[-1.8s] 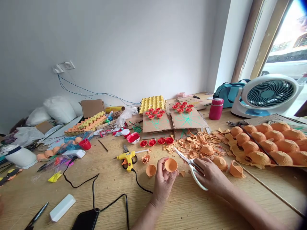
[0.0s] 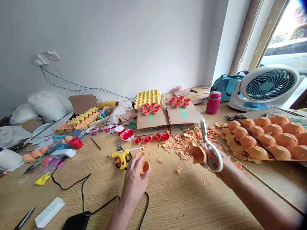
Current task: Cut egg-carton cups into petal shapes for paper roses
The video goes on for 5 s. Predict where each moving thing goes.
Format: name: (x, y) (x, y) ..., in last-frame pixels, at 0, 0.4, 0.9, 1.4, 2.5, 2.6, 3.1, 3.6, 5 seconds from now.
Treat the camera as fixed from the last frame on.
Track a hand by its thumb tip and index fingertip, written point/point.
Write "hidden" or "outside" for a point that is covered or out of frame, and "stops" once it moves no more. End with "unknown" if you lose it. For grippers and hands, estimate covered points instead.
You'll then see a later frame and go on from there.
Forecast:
white-handled scissors: (207, 144) (186, 163) (186, 161) (188, 157) (187, 159) (186, 159) (185, 160) (187, 161) (180, 177)
orange egg-carton cup: (198, 154) (178, 178) (177, 176) (178, 176) (177, 177) (176, 178) (172, 176) (173, 175) (167, 174)
left hand: (148, 168)/(147, 156) (181, 189)/(174, 168) (177, 186)/(172, 177) (177, 183)/(176, 171) (181, 191)/(173, 169) (181, 192)/(173, 168) (179, 186)/(169, 173) (171, 180)/(170, 174) (168, 182)/(162, 167)
right hand: (201, 146)/(198, 152) (182, 166)/(177, 172) (180, 172)/(180, 172) (182, 170)/(184, 168) (181, 172)/(181, 168) (181, 172)/(181, 169) (180, 174)/(180, 170) (181, 174)/(181, 170) (184, 186)/(183, 183)

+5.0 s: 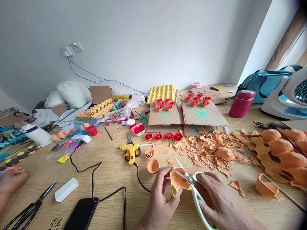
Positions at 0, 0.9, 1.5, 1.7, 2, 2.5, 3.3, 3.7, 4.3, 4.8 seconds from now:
orange egg-carton cup: (179, 180) (178, 179) (177, 179) (176, 179) (180, 181) (177, 181) (170, 175) (174, 178) (178, 181) (175, 180)
left hand: (179, 189)/(174, 171) (176, 187)/(171, 169) (177, 187)/(170, 170) (175, 187)/(170, 169) (179, 190)/(174, 172) (177, 188)/(173, 170) (165, 177)/(166, 165) (173, 182)/(170, 166) (179, 189)/(175, 169) (174, 184)/(172, 168)
right hand: (197, 196)/(196, 193) (196, 195)/(198, 195) (197, 193)/(204, 202) (197, 193)/(202, 200) (196, 194)/(200, 196) (197, 194)/(203, 201) (196, 191)/(199, 195) (196, 193)/(197, 195) (195, 195)/(198, 195) (197, 193)/(204, 202)

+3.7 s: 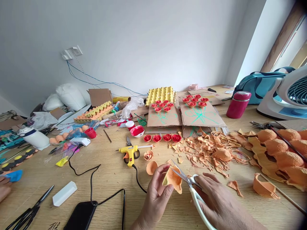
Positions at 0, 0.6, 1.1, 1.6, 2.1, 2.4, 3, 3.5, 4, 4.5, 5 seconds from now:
left hand: (172, 183)/(169, 167) (178, 190)/(173, 170) (173, 185)/(170, 169) (168, 182)/(168, 169) (172, 186)/(173, 173) (169, 183)/(170, 172) (167, 180)/(169, 173) (169, 182)/(170, 175) (161, 175)/(167, 172) (175, 188)/(170, 176) (176, 190)/(172, 177)
right hand: (195, 194)/(195, 196) (193, 196)/(196, 196) (196, 194)/(202, 203) (195, 193)/(203, 200) (196, 196)/(202, 200) (196, 196)/(202, 202) (196, 195)/(198, 199) (196, 197)/(197, 200) (193, 198)/(201, 207) (196, 194)/(202, 202) (195, 194)/(201, 202)

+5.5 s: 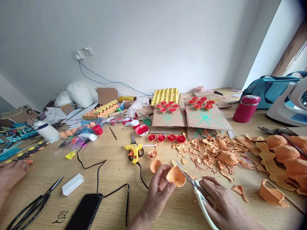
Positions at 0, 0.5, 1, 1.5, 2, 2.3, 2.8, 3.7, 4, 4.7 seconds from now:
orange egg-carton cup: (176, 176) (175, 175) (178, 180) (178, 181) (174, 179) (179, 182) (180, 184) (177, 178) (182, 184) (178, 177)
left hand: (174, 181)/(172, 170) (174, 180)/(172, 170) (178, 185)/(176, 175) (176, 184)/(176, 173) (169, 179)/(171, 170) (176, 183)/(176, 177) (176, 184)/(177, 178) (183, 190)/(175, 175) (186, 195)/(180, 177) (180, 188)/(176, 171)

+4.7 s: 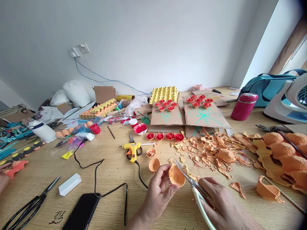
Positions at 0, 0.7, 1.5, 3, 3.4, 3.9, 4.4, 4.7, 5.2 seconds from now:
white-handled scissors: (195, 188) (194, 187) (195, 187) (198, 187) (203, 180) (207, 170) (203, 171) stops
orange egg-carton cup: (177, 176) (178, 178) (176, 175) (176, 175) (177, 180) (169, 172) stops
left hand: (178, 186)/(174, 169) (180, 189)/(175, 173) (173, 182)/(173, 167) (171, 181)/(172, 167) (173, 185)/(175, 171) (163, 168)/(172, 168) (165, 170)/(170, 167) (166, 170)/(169, 167) (170, 173)/(173, 168)
right hand: (195, 193)/(203, 204) (194, 194)/(200, 201) (194, 195)/(201, 211) (204, 183)/(199, 211) (213, 176)/(208, 205) (218, 172)/(198, 183) (209, 170)/(193, 184) (204, 172)/(197, 185) (211, 170)/(194, 184)

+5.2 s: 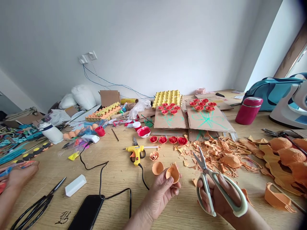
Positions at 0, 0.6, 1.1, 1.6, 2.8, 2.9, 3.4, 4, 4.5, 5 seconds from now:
white-handled scissors: (207, 174) (202, 181) (200, 187) (195, 192) (197, 192) (197, 192) (194, 193) (196, 195) stops
orange egg-carton cup: (173, 174) (171, 176) (173, 177) (174, 179) (178, 185) (178, 184) (176, 184) (179, 191) (178, 190) (177, 187)
left hand: (174, 177)/(177, 172) (181, 185)/(178, 172) (184, 187)/(176, 174) (183, 190)/(176, 173) (186, 195)/(185, 181) (186, 194)/(183, 179) (186, 194)/(179, 177) (187, 202)/(188, 189) (186, 202)/(187, 188) (184, 198)/(182, 182)
right hand: (216, 175)/(199, 188) (212, 179)/(197, 201) (204, 197)/(198, 209) (202, 211)/(207, 213) (203, 205)/(209, 213) (203, 205)/(209, 213) (201, 205)/(208, 214) (203, 210)/(205, 212) (201, 207)/(211, 218) (201, 206)/(211, 218)

